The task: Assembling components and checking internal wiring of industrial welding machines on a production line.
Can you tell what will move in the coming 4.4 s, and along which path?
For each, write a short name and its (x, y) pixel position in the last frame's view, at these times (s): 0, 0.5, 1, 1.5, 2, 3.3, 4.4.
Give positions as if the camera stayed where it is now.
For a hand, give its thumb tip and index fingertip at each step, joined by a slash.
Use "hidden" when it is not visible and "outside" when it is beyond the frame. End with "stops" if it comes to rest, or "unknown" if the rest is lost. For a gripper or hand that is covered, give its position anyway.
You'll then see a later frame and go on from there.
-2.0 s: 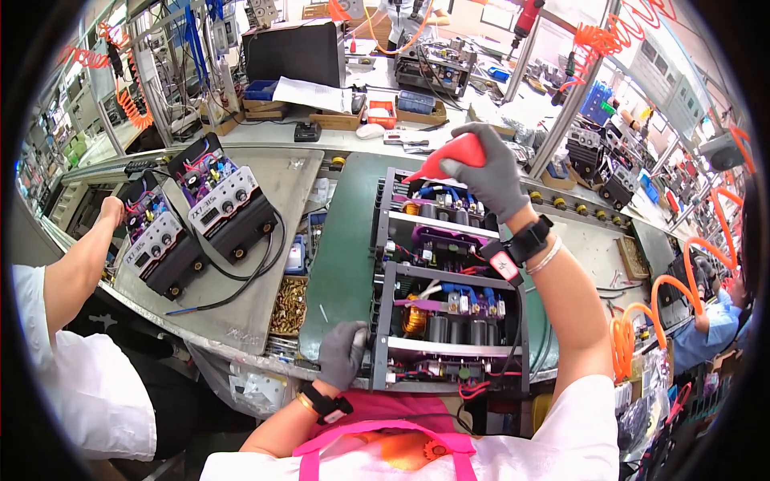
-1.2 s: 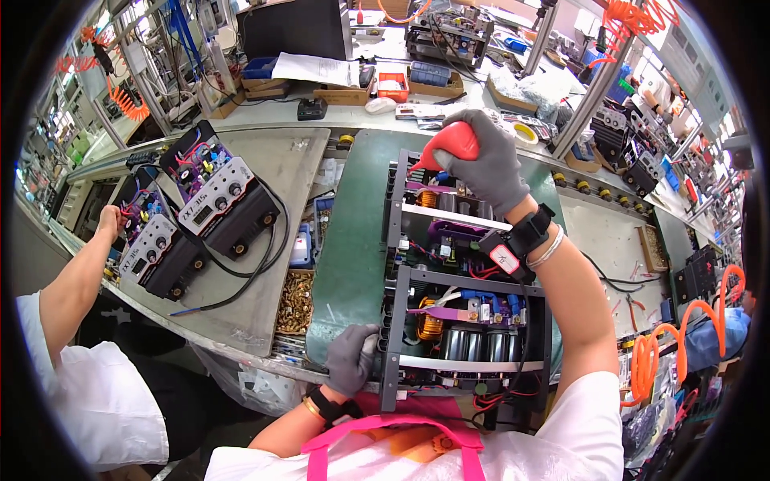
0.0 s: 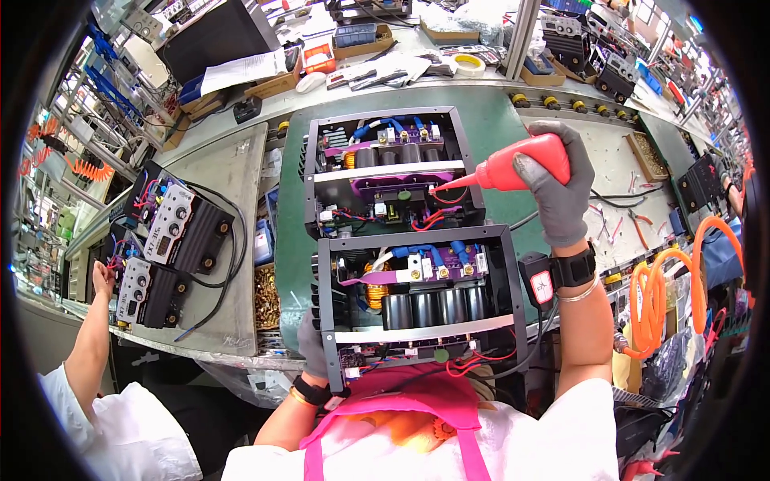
red glue squeeze bottle: (517, 166) (513, 166) (539, 162) (390, 194) (389, 209) (344, 193) (358, 109)
open black welding machine chassis: (390, 172) (390, 172) (390, 172) (390, 172) (390, 172) (380, 159) (393, 130)
left hand: (338, 323)/(335, 309) (339, 322)/(337, 309) (336, 321)/(334, 313) (322, 303)/(333, 302) (323, 231)/(317, 209) (337, 219)/(320, 209) (310, 112)/(323, 144)
right hand: (519, 159)/(534, 129) (514, 160)/(531, 129) (548, 148)/(562, 118) (380, 205)/(379, 166) (384, 215)/(378, 181) (338, 202)/(330, 154) (346, 123)/(347, 82)

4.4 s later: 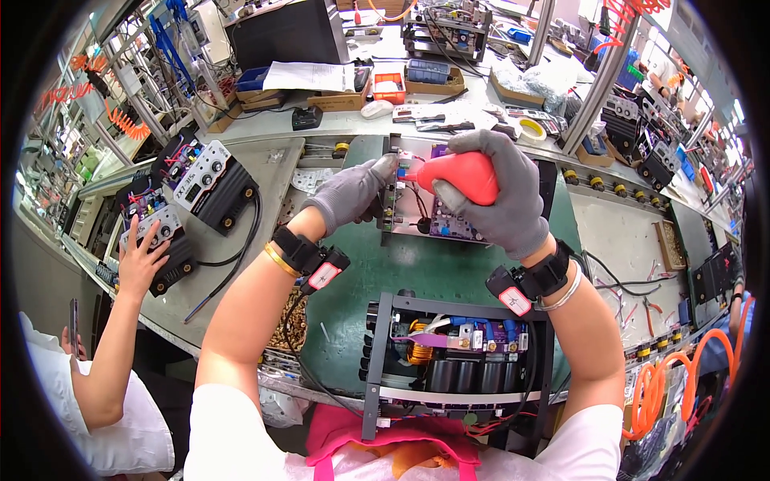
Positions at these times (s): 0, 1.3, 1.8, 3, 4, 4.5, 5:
red glue squeeze bottle: (460, 176) (426, 236) (499, 169) (548, 163) (470, 217) (494, 219) (559, 405)
open black welding machine chassis: (467, 192) (468, 192) (459, 181) (462, 170) (447, 170) stops
left hand: (395, 153)/(392, 185) (397, 159)/(395, 170) (397, 136)/(394, 179) (398, 107)/(392, 161) (336, 376)/(338, 376) (353, 371)/(354, 372) (369, 364)/(368, 358)
right hand: (443, 185)/(458, 144) (424, 248)/(417, 215) (495, 173)/(511, 135) (546, 169)/(570, 134) (463, 226)/(470, 204) (487, 233)/(490, 204) (534, 435)/(582, 423)

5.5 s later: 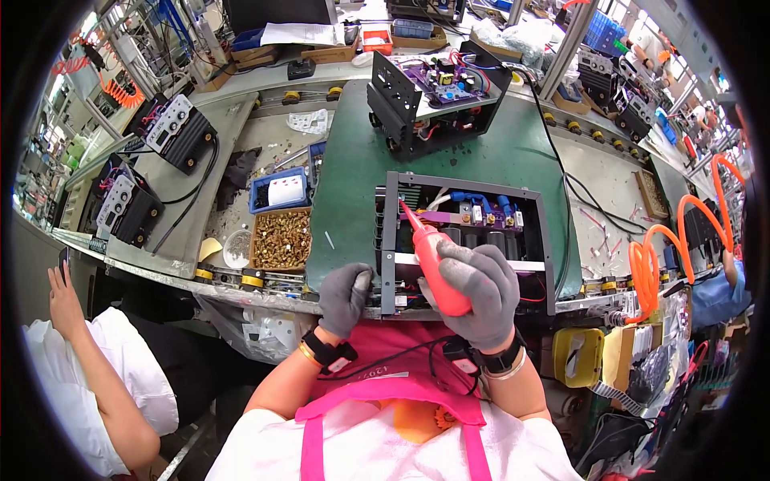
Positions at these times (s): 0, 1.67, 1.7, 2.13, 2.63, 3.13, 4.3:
red glue squeeze bottle: (438, 267) (576, 331) (576, 331) (583, 340) (512, 327) (516, 333) (487, 322)
open black welding machine chassis: (464, 245) (454, 246) (454, 246) (455, 247) (461, 245) (462, 242) (474, 223)
left hand: (367, 276)/(366, 271) (354, 278)/(355, 269) (354, 278)/(355, 269) (360, 276)/(359, 265) (362, 267)/(365, 264) (374, 275)/(370, 264) (403, 279)/(391, 251)
right hand: (434, 280)/(443, 265) (575, 338)/(607, 324) (573, 338)/(607, 324) (585, 356)/(615, 333) (503, 338)/(537, 322) (508, 347)/(542, 327) (467, 343)/(509, 335)

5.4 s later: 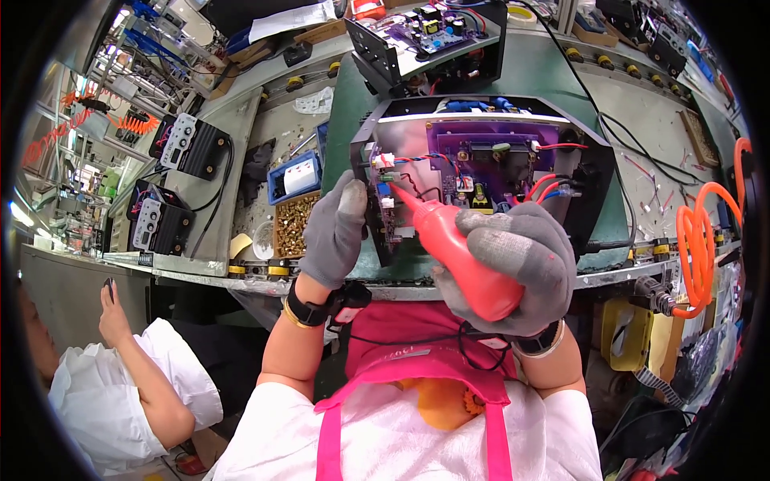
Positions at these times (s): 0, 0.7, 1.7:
red glue squeeze bottle: (462, 254) (474, 294) (457, 243)
open black welding machine chassis: (481, 180) (490, 172) (475, 114)
left hand: (355, 184)/(372, 188) (361, 181)/(370, 178) (310, 130)/(342, 152)
right hand: (441, 270)/(472, 238) (461, 304)/(508, 292) (457, 261)/(459, 251)

